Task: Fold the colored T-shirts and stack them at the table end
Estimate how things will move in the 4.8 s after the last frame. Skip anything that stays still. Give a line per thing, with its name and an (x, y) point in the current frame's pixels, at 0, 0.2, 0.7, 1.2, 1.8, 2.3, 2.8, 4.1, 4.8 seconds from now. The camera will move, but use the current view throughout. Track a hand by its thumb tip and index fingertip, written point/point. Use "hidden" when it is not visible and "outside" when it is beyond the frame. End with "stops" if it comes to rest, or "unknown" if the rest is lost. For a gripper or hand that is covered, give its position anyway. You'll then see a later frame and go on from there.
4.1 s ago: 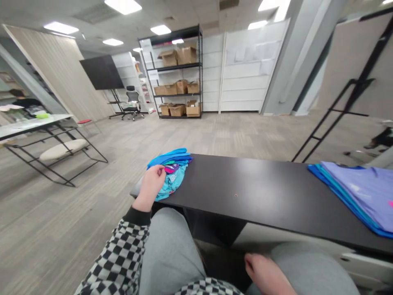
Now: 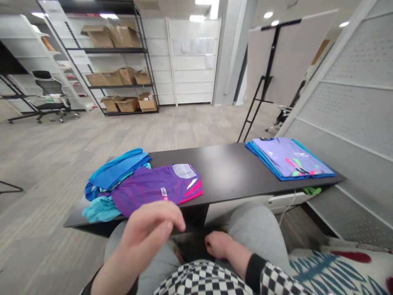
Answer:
purple T-shirt with pink striped sleeve: (157, 187) (156, 188) (186, 208) (200, 231) (188, 235) (199, 217) (207, 225) (202, 185) (204, 187)
left hand: (176, 207)/(180, 210) (188, 206)/(187, 190) (224, 235)/(223, 240) (179, 208)/(187, 207) (172, 204)/(178, 206) (159, 192)/(162, 192) (175, 223)/(173, 227) (168, 156)/(168, 157) (192, 179)/(184, 169)

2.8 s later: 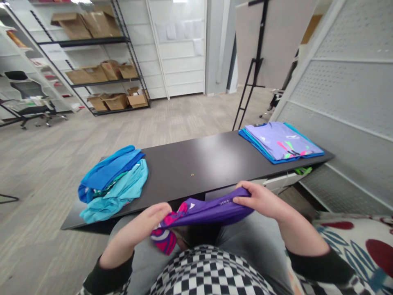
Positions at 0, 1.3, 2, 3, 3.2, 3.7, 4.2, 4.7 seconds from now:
purple T-shirt with pink striped sleeve: (201, 213) (197, 176) (199, 178) (201, 179) (201, 177) (201, 176) (198, 176) (197, 176)
left hand: (170, 215)/(169, 218) (160, 150)/(161, 152) (187, 171)/(179, 162) (188, 164)/(180, 156) (188, 163)/(180, 156) (193, 149)/(188, 144) (194, 151)/(186, 144) (191, 146)/(183, 141)
right hand: (234, 198)/(235, 195) (214, 137)/(214, 135) (208, 164)/(212, 154) (208, 158)/(212, 148) (208, 157)/(212, 148) (204, 146)/(207, 140) (199, 151)/(205, 141) (197, 143)/(202, 137)

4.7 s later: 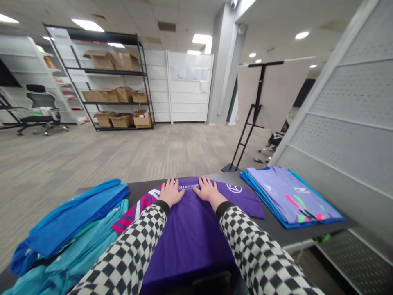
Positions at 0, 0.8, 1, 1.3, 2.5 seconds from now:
left hand: (186, 187)/(178, 178) (187, 186)/(177, 177) (184, 185)/(177, 176) (186, 186)/(177, 177) (179, 179)/(172, 174)
right hand: (193, 185)/(199, 176) (191, 186)/(200, 175) (196, 181)/(201, 175) (194, 183)/(201, 175) (247, 196)/(250, 191)

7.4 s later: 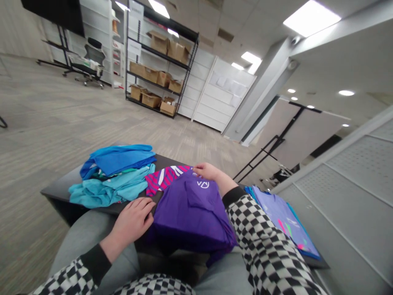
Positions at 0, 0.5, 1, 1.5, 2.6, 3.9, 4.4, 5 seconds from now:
purple T-shirt with pink striped sleeve: (192, 213) (189, 212) (189, 212) (187, 213) (192, 213) (190, 198) (188, 214) (189, 212)
left hand: (149, 212)/(156, 206) (149, 211)/(154, 205) (193, 184)/(191, 183) (191, 181)/(188, 181) (209, 185)/(208, 181) (181, 196)/(184, 184) stops
right hand: (193, 172)/(194, 169) (225, 194)/(223, 191) (226, 199)/(226, 200) stops

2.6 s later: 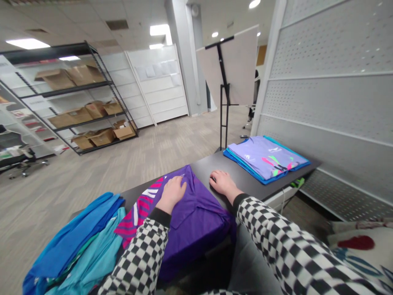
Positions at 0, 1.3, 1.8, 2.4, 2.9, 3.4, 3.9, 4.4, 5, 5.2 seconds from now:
purple T-shirt with pink striped sleeve: (190, 217) (179, 206) (188, 220) (187, 218) (186, 220) (181, 220) (182, 218) (185, 223) (187, 230) (185, 229)
left hand: (184, 183)/(182, 179) (164, 216)/(161, 201) (162, 215)/(161, 204) (162, 214)/(161, 203) (161, 215)/(161, 203) (161, 214)/(159, 204) (159, 215)/(157, 217) (201, 211)/(204, 202) (195, 204)/(198, 204) (192, 204)/(196, 203)

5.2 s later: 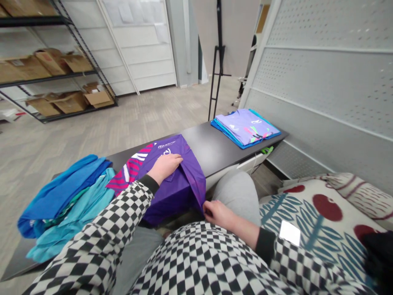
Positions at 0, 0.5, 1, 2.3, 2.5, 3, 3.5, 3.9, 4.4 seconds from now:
purple T-shirt with pink striped sleeve: (173, 182) (173, 180) (168, 178) (168, 177) (170, 176) (170, 177) (177, 176) (182, 175) (178, 177)
left hand: (179, 162)/(183, 162) (182, 169)/(189, 163) (154, 167)/(152, 160) (151, 174)/(144, 166) (123, 178)/(119, 173) (104, 179)/(108, 181) unknown
right hand: (207, 215)/(204, 215) (206, 186)/(203, 189) (189, 170)/(186, 160) (178, 157)/(180, 146) (181, 155)/(182, 145) unknown

